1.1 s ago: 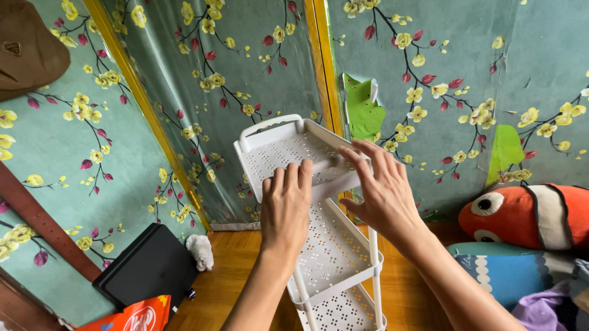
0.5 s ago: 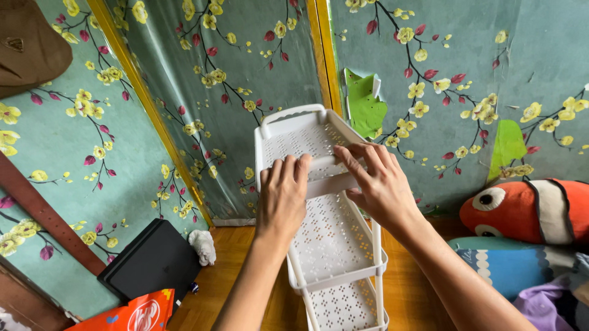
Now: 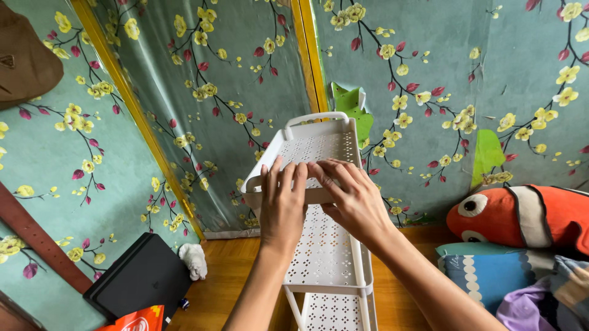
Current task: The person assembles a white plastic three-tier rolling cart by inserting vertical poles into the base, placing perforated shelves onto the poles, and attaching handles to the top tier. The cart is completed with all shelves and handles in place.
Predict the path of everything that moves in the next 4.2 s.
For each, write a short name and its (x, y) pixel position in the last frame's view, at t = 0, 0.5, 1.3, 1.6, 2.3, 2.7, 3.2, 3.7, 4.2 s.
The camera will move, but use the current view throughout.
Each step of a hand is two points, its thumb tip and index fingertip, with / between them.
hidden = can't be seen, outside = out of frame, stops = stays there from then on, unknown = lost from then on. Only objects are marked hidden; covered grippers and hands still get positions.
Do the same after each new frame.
white three-tier rolling cart: (322, 234) (325, 233) (322, 237) (307, 235) (332, 242) (328, 241) (321, 245) stops
left hand: (293, 191)/(302, 163) (271, 202)/(271, 169) (296, 193)/(288, 195) (253, 195)/(250, 197) (307, 201)/(305, 164) (301, 208)/(304, 173) (309, 208)/(277, 158) (288, 222)/(234, 171) (300, 246)/(243, 184)
right hand: (324, 206)/(310, 162) (339, 185)/(328, 170) (393, 143)/(389, 124) (376, 206)/(364, 137) (342, 203)/(333, 147) (360, 191)/(350, 147) (342, 202)/(347, 143) (351, 228)/(364, 163) (334, 257)/(338, 187)

